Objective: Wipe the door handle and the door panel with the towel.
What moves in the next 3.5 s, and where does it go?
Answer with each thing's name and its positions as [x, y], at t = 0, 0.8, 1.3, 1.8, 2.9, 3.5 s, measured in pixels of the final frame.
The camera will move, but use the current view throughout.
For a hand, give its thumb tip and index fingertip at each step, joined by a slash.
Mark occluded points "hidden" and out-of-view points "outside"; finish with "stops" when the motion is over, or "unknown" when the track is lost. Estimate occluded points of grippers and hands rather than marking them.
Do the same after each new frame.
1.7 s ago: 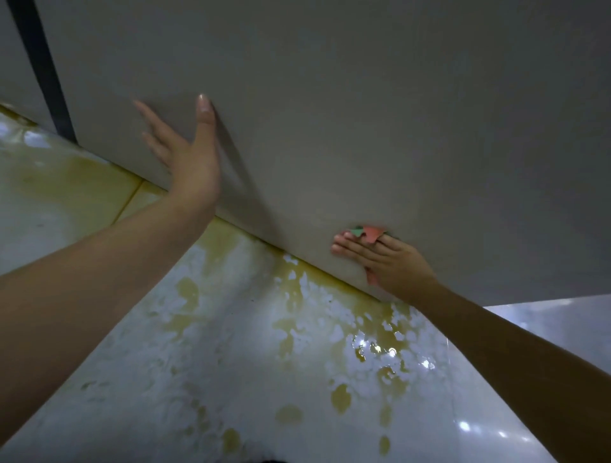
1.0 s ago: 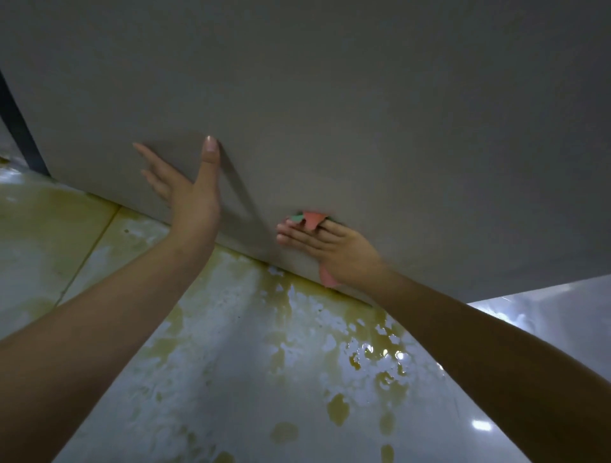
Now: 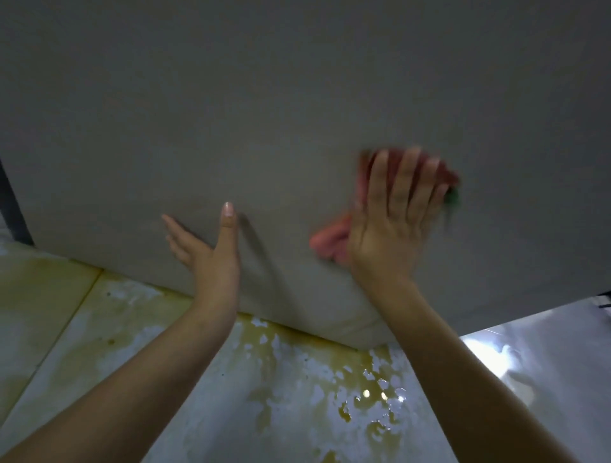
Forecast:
red and green towel: [387, 196] [320, 232] [250, 293] [344, 311] [402, 267] [410, 286]
left hand: [226, 206]/[165, 212] [200, 229]/[155, 221] [215, 250]/[168, 239] [283, 247]/[221, 252] [337, 255]/[378, 238] [393, 245]/[438, 237]
right hand: [355, 194]/[382, 150] [295, 251]/[288, 209] [263, 320]/[231, 315] [358, 325]/[329, 322] [392, 258]/[423, 249] [419, 288]/[440, 291]

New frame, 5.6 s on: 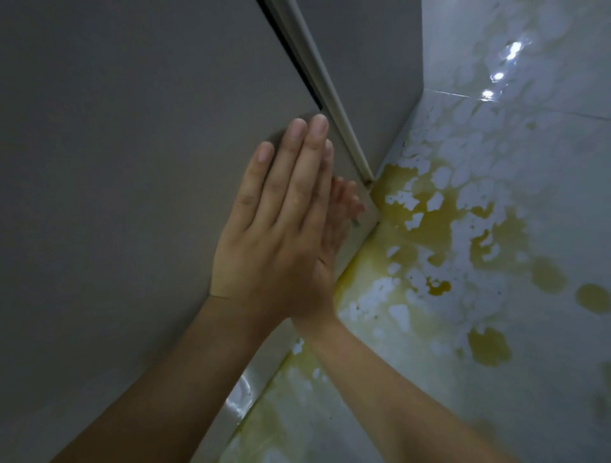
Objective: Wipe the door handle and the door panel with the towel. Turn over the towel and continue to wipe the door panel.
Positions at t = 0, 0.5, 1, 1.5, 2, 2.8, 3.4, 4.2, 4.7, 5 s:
red and green towel: hidden hidden [312, 280] [256, 372] outside outside hidden hidden hidden hidden

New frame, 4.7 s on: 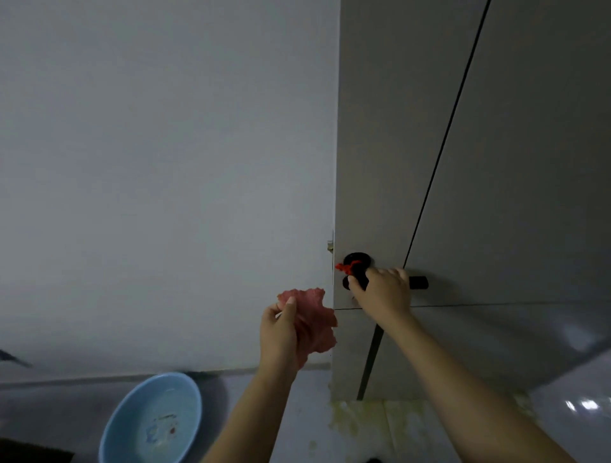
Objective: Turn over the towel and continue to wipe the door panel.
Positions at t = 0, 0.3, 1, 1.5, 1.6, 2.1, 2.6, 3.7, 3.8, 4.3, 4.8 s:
red and green towel: [310, 323] [317, 348] outside outside outside outside outside outside outside outside outside
light wooden door with black handle: [463, 200] [511, 241] outside outside stops
left hand: [292, 299]/[302, 310] [303, 322]/[313, 335] outside outside outside outside outside outside outside outside outside
right hand: [351, 273]/[365, 285] [391, 354]/[404, 357] outside outside outside outside outside outside outside outside outside

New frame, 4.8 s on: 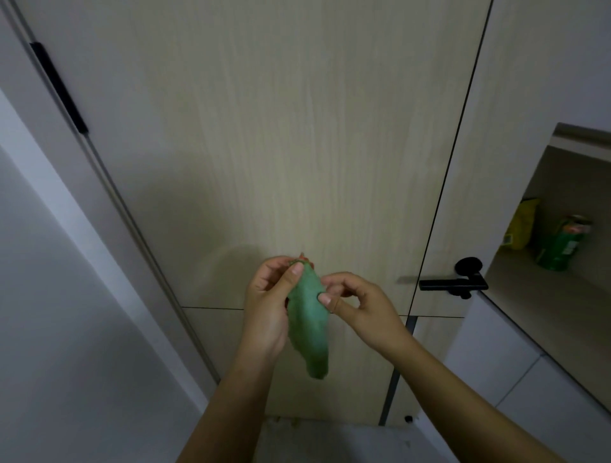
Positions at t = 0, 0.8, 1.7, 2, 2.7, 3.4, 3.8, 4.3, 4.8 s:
red and green towel: [308, 317] [325, 310] [318, 318] [323, 310] [322, 270] [415, 60] outside outside outside
light wooden door with black handle: [305, 196] [305, 196] [305, 196] [305, 196] [305, 196] [305, 196] [305, 196] outside outside
left hand: [300, 268]/[299, 264] [300, 271]/[298, 268] [296, 263]/[293, 261] [294, 260]/[289, 258] [284, 211]/[282, 214] outside outside outside outside
right hand: [319, 296]/[316, 287] [336, 284]/[325, 293] [337, 289]/[344, 281] [336, 278]/[349, 259] [333, 210]/[332, 195] outside outside outside outside

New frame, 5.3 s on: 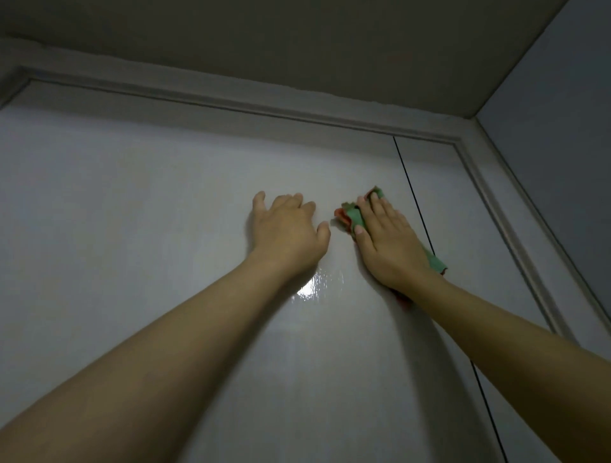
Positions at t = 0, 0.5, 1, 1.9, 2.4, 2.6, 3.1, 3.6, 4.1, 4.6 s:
red and green towel: [384, 237] [393, 213] [455, 206] [394, 187] [345, 183] [351, 194] [295, 163] [191, 182] [84, 217] [62, 192]
light wooden door with black handle: [286, 282] [234, 275] stops
left hand: [324, 217]/[311, 197] [325, 204]/[308, 210] [347, 222]/[308, 212] [322, 218]/[304, 206] [314, 216]/[299, 205] [310, 217]/[299, 201] [170, 222]/[174, 197] [137, 228]/[144, 196] outside outside
right hand: [358, 222]/[361, 192] [368, 198]/[364, 172] [437, 188]/[434, 172] [372, 170]/[376, 149] [330, 168]/[332, 147] [336, 179]/[336, 155] [279, 146]/[288, 128] [171, 170]/[172, 141] [53, 205]/[56, 169] [30, 178]/[35, 146]

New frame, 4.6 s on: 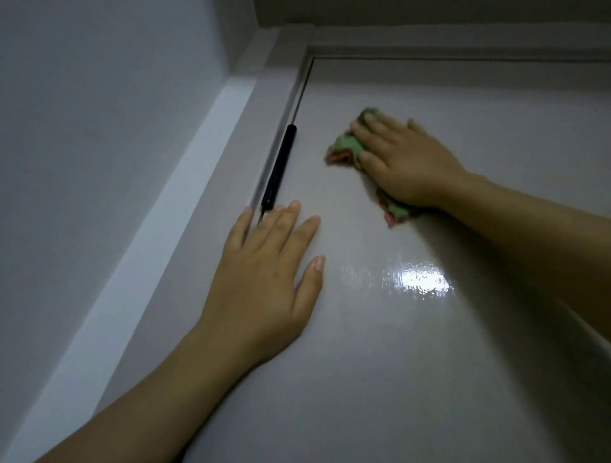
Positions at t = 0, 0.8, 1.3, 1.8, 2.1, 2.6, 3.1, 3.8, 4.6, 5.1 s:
red and green towel: [378, 164] [319, 203] [385, 233] [391, 329] [450, 232] [447, 281] [479, 286] outside outside outside
left hand: [317, 254]/[312, 219] [282, 346]/[286, 287] [285, 350]/[281, 293] [284, 346]/[290, 285] [289, 343]/[295, 287] [346, 293]/[341, 239] [364, 280]/[348, 227] [365, 282]/[350, 228] [477, 293]/[441, 232] [527, 300]/[441, 229]
right hand: [361, 149]/[355, 116] [301, 188]/[295, 149] [367, 220]/[373, 177] [377, 327]/[361, 267] [426, 226]/[436, 176] [421, 267]/[422, 216] [454, 280]/[437, 226] [585, 218]/[599, 179] outside outside

